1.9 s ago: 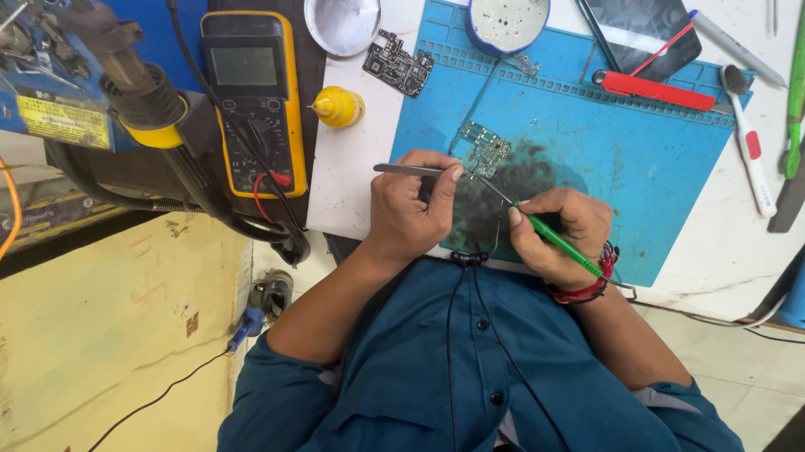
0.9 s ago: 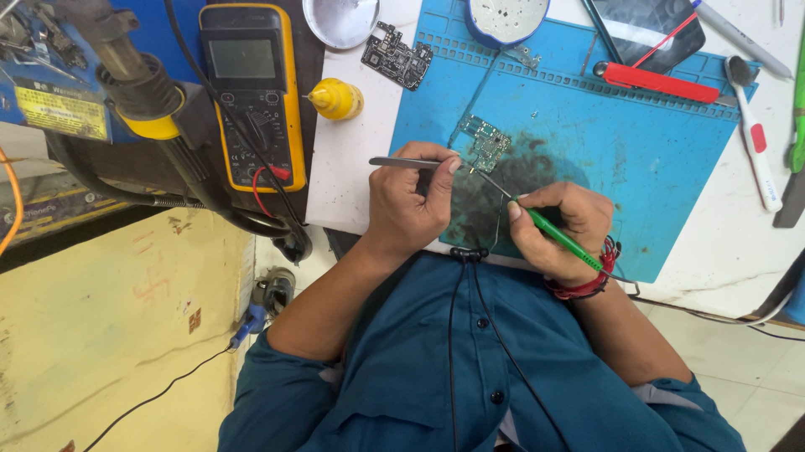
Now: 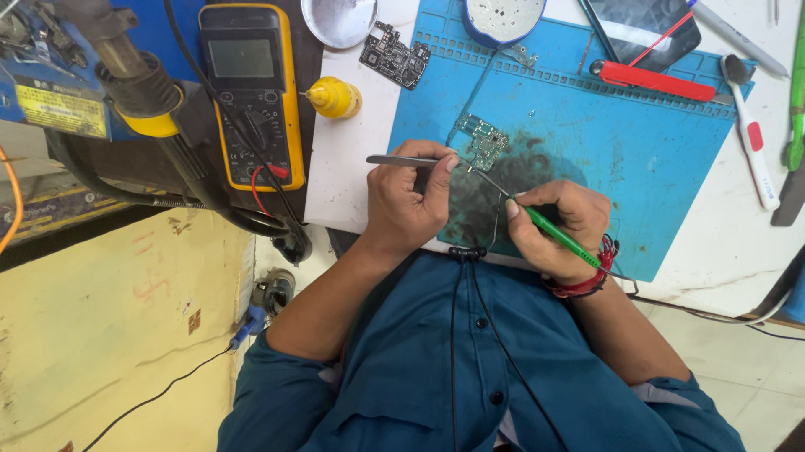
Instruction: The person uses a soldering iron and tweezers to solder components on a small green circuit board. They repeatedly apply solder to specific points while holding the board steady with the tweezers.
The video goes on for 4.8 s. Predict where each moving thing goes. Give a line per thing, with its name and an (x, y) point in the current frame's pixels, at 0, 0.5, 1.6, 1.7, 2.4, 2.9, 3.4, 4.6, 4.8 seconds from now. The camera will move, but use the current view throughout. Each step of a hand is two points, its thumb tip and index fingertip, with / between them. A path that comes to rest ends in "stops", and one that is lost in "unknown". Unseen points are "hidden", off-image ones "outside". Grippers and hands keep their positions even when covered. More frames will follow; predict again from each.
green soldering iron: (540, 222) (542, 220) (542, 222) (540, 221) (540, 221) (539, 222) (541, 223) (561, 225) (558, 225)
metal tweezers: (413, 162) (413, 160) (414, 161) (413, 162) (414, 160) (412, 161) (412, 162) (428, 162) (429, 164)
left hand: (452, 156)/(447, 155) (452, 155)/(446, 154) (453, 157)/(447, 156) (453, 157)/(447, 156) (453, 156)/(448, 155) (452, 156)/(446, 155) (451, 156)/(446, 155) (468, 159)/(463, 154) (469, 160)/(464, 154)
right hand: (514, 202)/(526, 202) (516, 198)/(528, 198) (515, 202)/(527, 202) (516, 202)/(527, 201) (515, 200)/(526, 200) (514, 201)/(526, 201) (514, 202)/(526, 202) (536, 201)/(547, 204) (534, 201)/(544, 202)

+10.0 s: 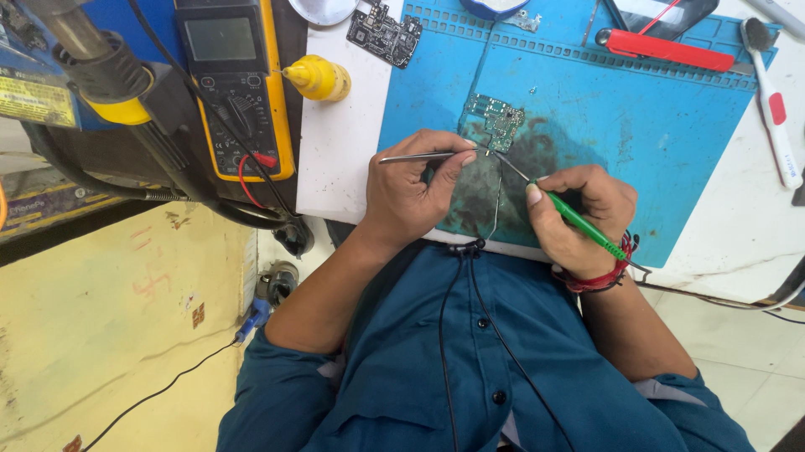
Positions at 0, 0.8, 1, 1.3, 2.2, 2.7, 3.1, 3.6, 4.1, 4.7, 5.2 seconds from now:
green soldering iron: (562, 210) (561, 210) (565, 211) (559, 182) (568, 205) (548, 207) (549, 204) stops
metal tweezers: (429, 156) (428, 156) (427, 154) (400, 147) (412, 143) (422, 147) (421, 147) (421, 146) (420, 145) (420, 144) (436, 150)
green circuit board: (496, 121) (496, 121) (496, 121) (504, 125) (513, 125) stops
left hand: (471, 154)/(466, 146) (470, 152)/(465, 145) (466, 150)/(462, 143) (449, 143)/(441, 130) (458, 137)/(452, 132) (466, 138)/(459, 132) (465, 138)/(459, 132) (466, 137)/(460, 131) (465, 137)/(459, 129) (465, 136)/(460, 129) (474, 142)/(469, 132)
right hand: (536, 186)/(546, 186) (536, 186)/(547, 186) (540, 185)/(549, 185) (510, 169)/(542, 134) (542, 175)/(555, 162) (523, 183)/(535, 179) (524, 183)/(535, 179) (525, 182)/(536, 178) (524, 183)/(534, 178) (525, 183)/(534, 179) (530, 176)/(542, 173)

